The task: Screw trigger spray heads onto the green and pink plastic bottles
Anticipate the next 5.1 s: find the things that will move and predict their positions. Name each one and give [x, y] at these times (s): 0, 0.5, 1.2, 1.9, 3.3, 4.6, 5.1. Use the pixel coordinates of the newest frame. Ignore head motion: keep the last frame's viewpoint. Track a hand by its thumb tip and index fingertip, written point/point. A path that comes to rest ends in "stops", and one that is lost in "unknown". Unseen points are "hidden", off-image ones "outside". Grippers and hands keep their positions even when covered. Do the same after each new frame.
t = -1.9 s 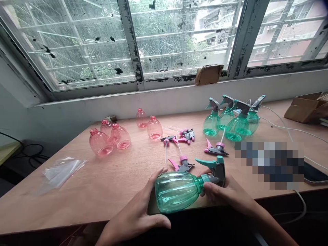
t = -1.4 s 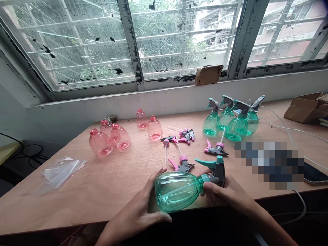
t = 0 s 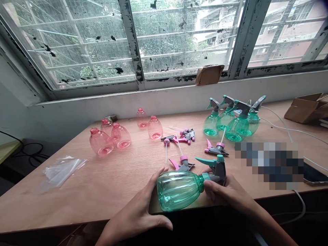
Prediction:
left hand: [173, 222]/[165, 168] [170, 218]/[165, 168] [170, 217]/[167, 169] [170, 219]/[166, 170] [167, 201]/[165, 169] [171, 210]/[168, 169] [169, 207]/[171, 173]

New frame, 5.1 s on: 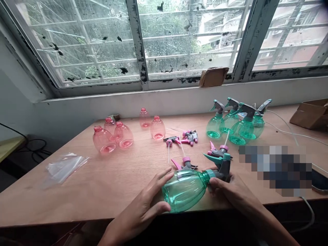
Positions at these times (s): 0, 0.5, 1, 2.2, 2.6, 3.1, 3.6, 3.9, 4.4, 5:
left hand: [172, 209]/[174, 174] [178, 231]/[172, 171] [178, 226]/[175, 173] [172, 204]/[169, 168] [175, 220]/[165, 166] [174, 217]/[166, 167] [173, 218]/[165, 166] [171, 206]/[169, 170] [173, 221]/[166, 169] [170, 217]/[168, 168]
right hand: [207, 176]/[209, 186] [206, 175]/[205, 178] [206, 173]/[205, 181] [204, 174]/[201, 180] [204, 177]/[201, 182] [206, 175]/[210, 191] [206, 174]/[208, 191] [207, 174]/[209, 189] [205, 176]/[207, 190] [205, 177]/[212, 193]

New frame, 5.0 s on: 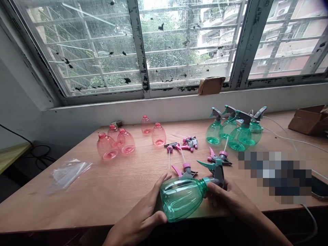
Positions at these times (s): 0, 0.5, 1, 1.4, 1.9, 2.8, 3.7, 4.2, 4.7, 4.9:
left hand: [171, 221]/[169, 174] [176, 229]/[168, 174] [177, 232]/[167, 173] [177, 234]/[164, 171] [175, 236]/[164, 171] outside/[165, 172] [175, 233]/[166, 173] [173, 221]/[165, 172] [168, 208]/[165, 173] [173, 220]/[166, 172]
right hand: [205, 182]/[212, 199] [205, 183]/[206, 198] [205, 184]/[203, 192] [205, 185]/[202, 190] [204, 185]/[201, 189] [204, 185]/[203, 190] [205, 184]/[202, 189] [205, 184]/[203, 189] [205, 186]/[205, 197] [205, 186]/[202, 191]

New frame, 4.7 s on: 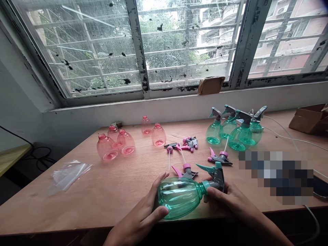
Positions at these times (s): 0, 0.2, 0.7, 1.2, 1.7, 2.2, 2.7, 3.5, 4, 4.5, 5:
left hand: [168, 209]/[165, 174] [173, 222]/[165, 173] [172, 222]/[165, 173] [172, 218]/[169, 176] [177, 245]/[170, 177] [178, 237]/[168, 174] [174, 224]/[167, 174] [174, 226]/[163, 173] [175, 226]/[164, 173] [174, 226]/[166, 172] [174, 224]/[166, 173]
right hand: [205, 186]/[205, 198] [205, 186]/[202, 192] [205, 186]/[201, 189] [205, 185]/[202, 189] [207, 186]/[205, 194] [207, 185]/[206, 195] [207, 188]/[205, 188] [205, 189]/[204, 190] [204, 189]/[203, 189] stops

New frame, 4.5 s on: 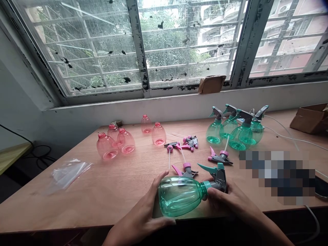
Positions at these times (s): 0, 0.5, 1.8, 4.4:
green spray bottle with trigger head: [187, 195] [187, 196] [186, 197] [164, 165]
left hand: [174, 225]/[166, 172] [174, 223]/[166, 172] [169, 214]/[176, 184] [145, 176]/[153, 159]
right hand: [204, 187]/[203, 187] [204, 187]/[203, 186] [202, 194]/[205, 193] [181, 157]/[181, 160]

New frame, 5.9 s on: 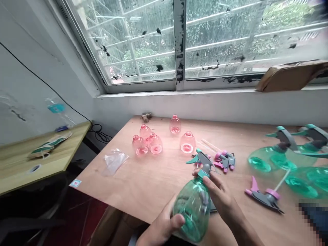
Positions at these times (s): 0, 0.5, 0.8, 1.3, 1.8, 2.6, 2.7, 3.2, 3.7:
green spray bottle with trigger head: [194, 205] [193, 196] [206, 214] [205, 216] [203, 220] [215, 237] [213, 236] [211, 218] [218, 221]
left hand: [181, 218]/[194, 199] [194, 219]/[178, 180] [182, 194]/[209, 205] outside/[181, 184] outside/[178, 185] [211, 234]/[209, 214] [209, 231]/[206, 212] [204, 221]/[200, 204] outside/[208, 202]
right hand: [203, 177]/[194, 173] [216, 185]/[206, 175] [230, 201]/[217, 187] [229, 205]/[219, 191] [228, 216]/[216, 200] outside/[241, 233] outside/[240, 233] [237, 215]/[231, 201] [246, 208]/[238, 197]

